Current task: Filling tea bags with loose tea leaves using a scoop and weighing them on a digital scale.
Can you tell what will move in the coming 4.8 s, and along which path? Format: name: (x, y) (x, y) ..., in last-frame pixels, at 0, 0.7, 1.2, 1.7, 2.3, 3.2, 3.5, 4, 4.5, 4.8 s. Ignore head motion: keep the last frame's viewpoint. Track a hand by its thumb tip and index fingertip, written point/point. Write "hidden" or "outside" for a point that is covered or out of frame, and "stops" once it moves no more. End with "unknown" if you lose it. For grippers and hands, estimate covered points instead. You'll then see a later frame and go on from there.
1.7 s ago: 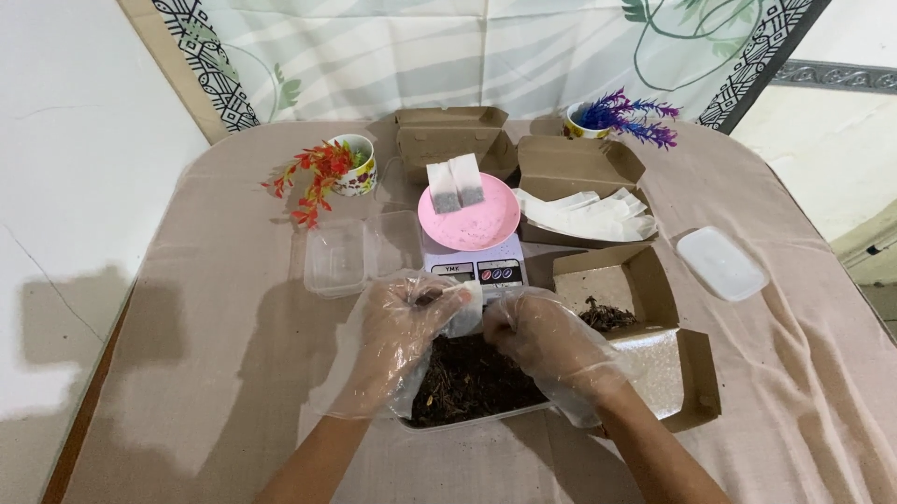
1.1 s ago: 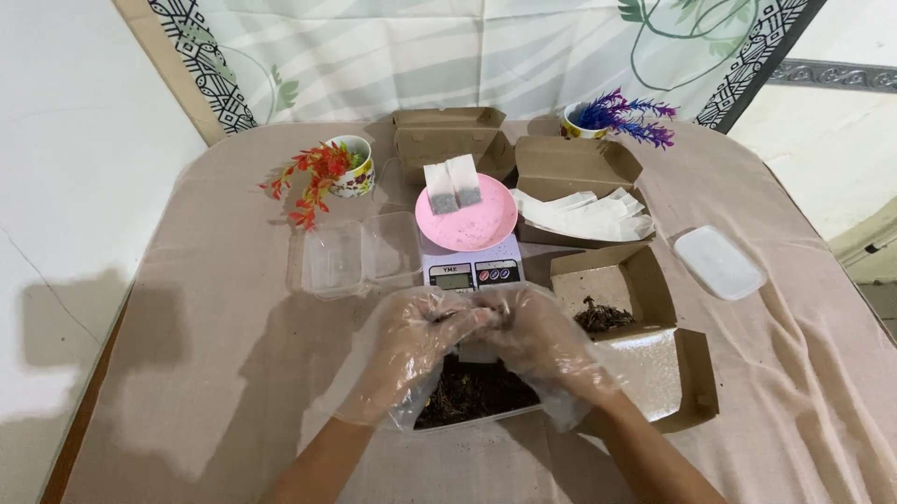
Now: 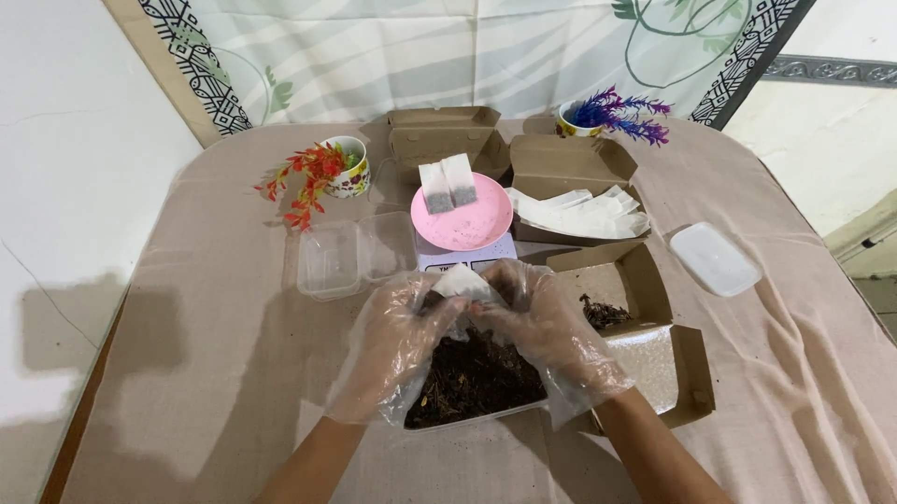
white filled tea bag: (462, 286) (512, 323) (506, 317) (491, 314) (489, 306) (503, 288) (487, 282) (494, 296) (533, 297) (489, 319)
left hand: (477, 277)/(458, 290) (470, 302)/(463, 293) (482, 325)/(476, 312) (476, 314)/(476, 315) (475, 310)/(467, 325) (484, 299)/(474, 281) (474, 298)/(465, 306) (472, 305)/(467, 291) (476, 288)/(467, 276) (496, 314)/(488, 290)
right hand: (469, 305)/(467, 297) (520, 319)/(504, 312) (500, 324)/(492, 309) (495, 327)/(487, 307) (481, 322)/(471, 303) (486, 307)/(483, 299) (484, 297)/(488, 286) (504, 285)/(501, 284) (521, 270)/(521, 277) (493, 285)/(493, 287)

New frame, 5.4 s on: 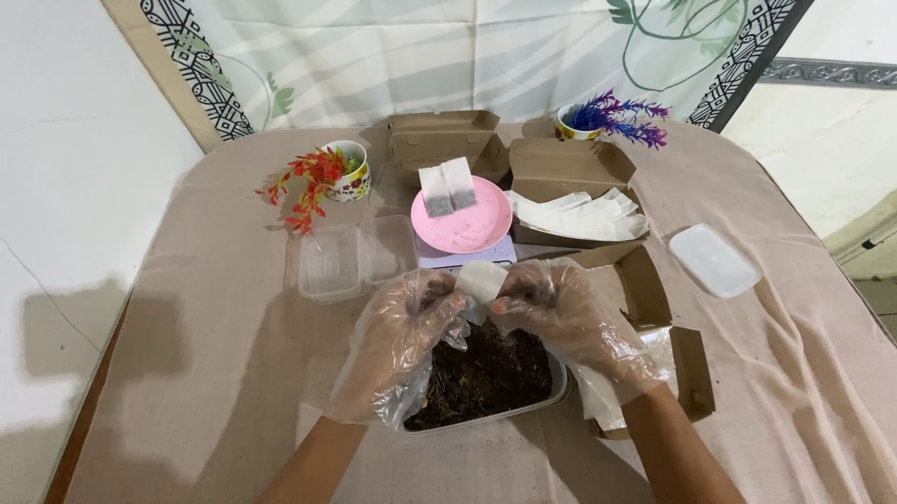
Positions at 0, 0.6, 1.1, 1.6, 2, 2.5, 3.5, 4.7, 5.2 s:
white filled tea bag: (479, 287) (481, 291) (460, 284) (467, 290) (488, 286) (466, 284) (464, 285) (476, 245) (478, 165)
left hand: (475, 294)/(463, 290) (472, 295)/(468, 290) (500, 294)/(470, 282) (472, 278)/(449, 280) (486, 293)/(458, 300) (501, 299)/(473, 270) (468, 283)/(456, 291) (456, 295)/(456, 290) (424, 179)/(430, 193)
right hand: (486, 314)/(488, 313) (477, 306)/(477, 298) (476, 293)/(472, 294) (471, 284)/(476, 258) (486, 277)/(488, 261) (481, 297)/(474, 277) (455, 307)/(457, 283) (500, 257)/(499, 251) (490, 187)/(494, 182)

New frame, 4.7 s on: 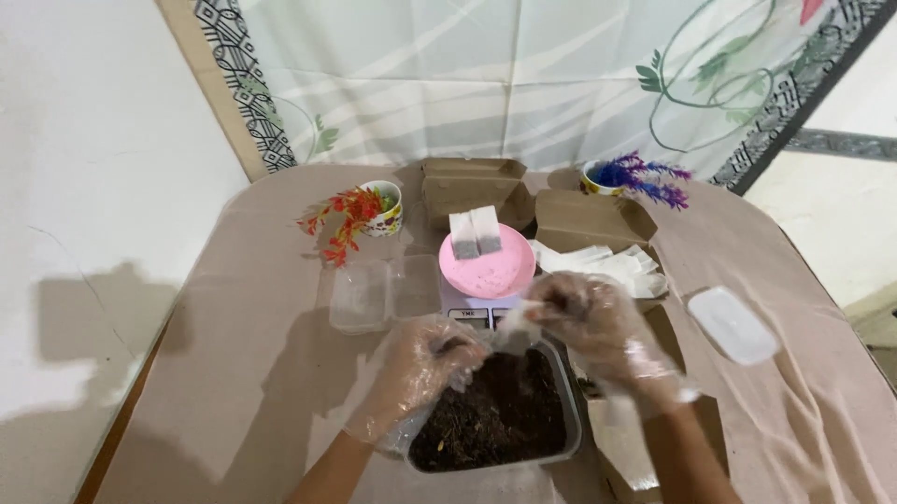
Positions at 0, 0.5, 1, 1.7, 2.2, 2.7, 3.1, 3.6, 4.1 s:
white filled tea bag: (516, 329) (514, 238) (504, 233) (512, 236) stops
white filled tea bag: (486, 230) (486, 230) (486, 230) (484, 229) (483, 196) (493, 265) (476, 266) (497, 259) (495, 274)
left hand: (483, 350)/(483, 344) (464, 244)/(467, 254) (443, 228)/(447, 245) (435, 232)/(433, 257) (461, 248)/(438, 221) (460, 256)/(461, 249) (464, 253)/(465, 249) (501, 268)/(493, 239) (504, 267)/(490, 232)
right hand: (526, 315)/(524, 308) (518, 240)/(522, 235) (515, 219)/(518, 214) (479, 216)/(482, 211) (488, 193)/(490, 190) (494, 290)/(506, 280) (492, 303)/(503, 285) (511, 274)/(520, 268) (503, 269)/(507, 269)

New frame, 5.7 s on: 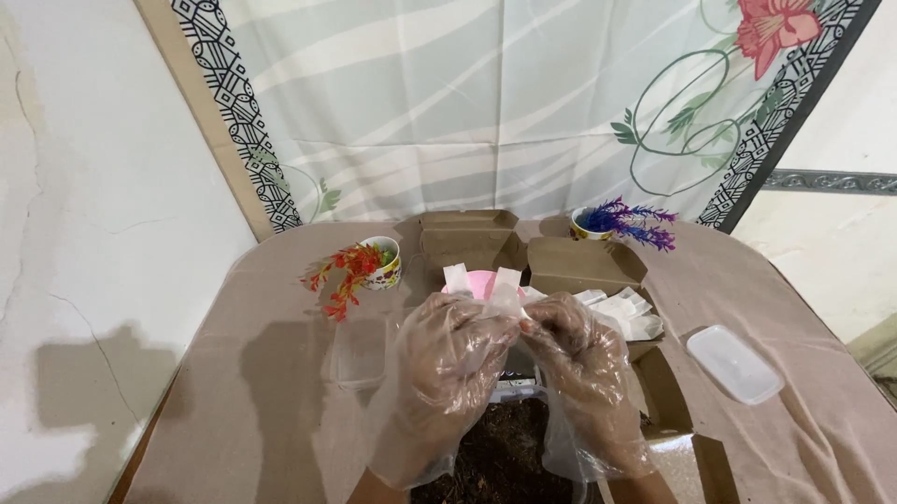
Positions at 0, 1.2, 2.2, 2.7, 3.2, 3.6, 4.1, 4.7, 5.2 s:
white filled tea bag: (513, 326) (505, 344) (504, 353) (504, 358) (505, 358) (503, 362) (501, 358) (503, 376) (500, 390)
left hand: (491, 327)/(489, 311) (505, 352)/(499, 321) (502, 351)/(483, 318) (500, 345)/(496, 336) (508, 343)/(500, 316) (515, 348)/(506, 326) (502, 349)/(494, 326) (517, 368)/(521, 365) (460, 365)/(466, 374)
right hand: (521, 325)/(512, 327) (525, 333)/(524, 333) (507, 345)/(508, 330) (512, 336)/(507, 337) (522, 341)/(509, 337) (512, 341)/(512, 337) (512, 342)/(507, 343) (524, 351)/(521, 352) (502, 360)/(510, 368)

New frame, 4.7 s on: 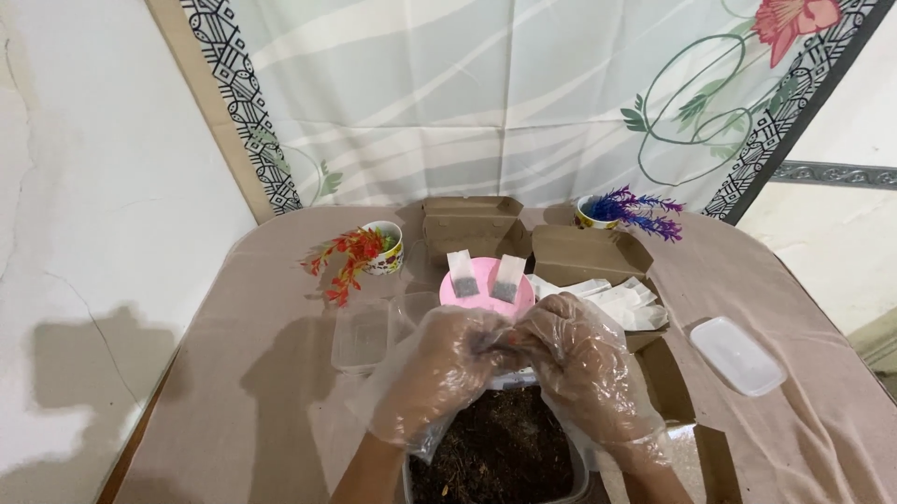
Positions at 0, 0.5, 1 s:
left hand: (527, 357)/(530, 353) (466, 352)/(472, 361) (351, 257)/(363, 277)
right hand: (529, 339)/(526, 340) (509, 348)/(517, 356) (421, 327)/(429, 329)

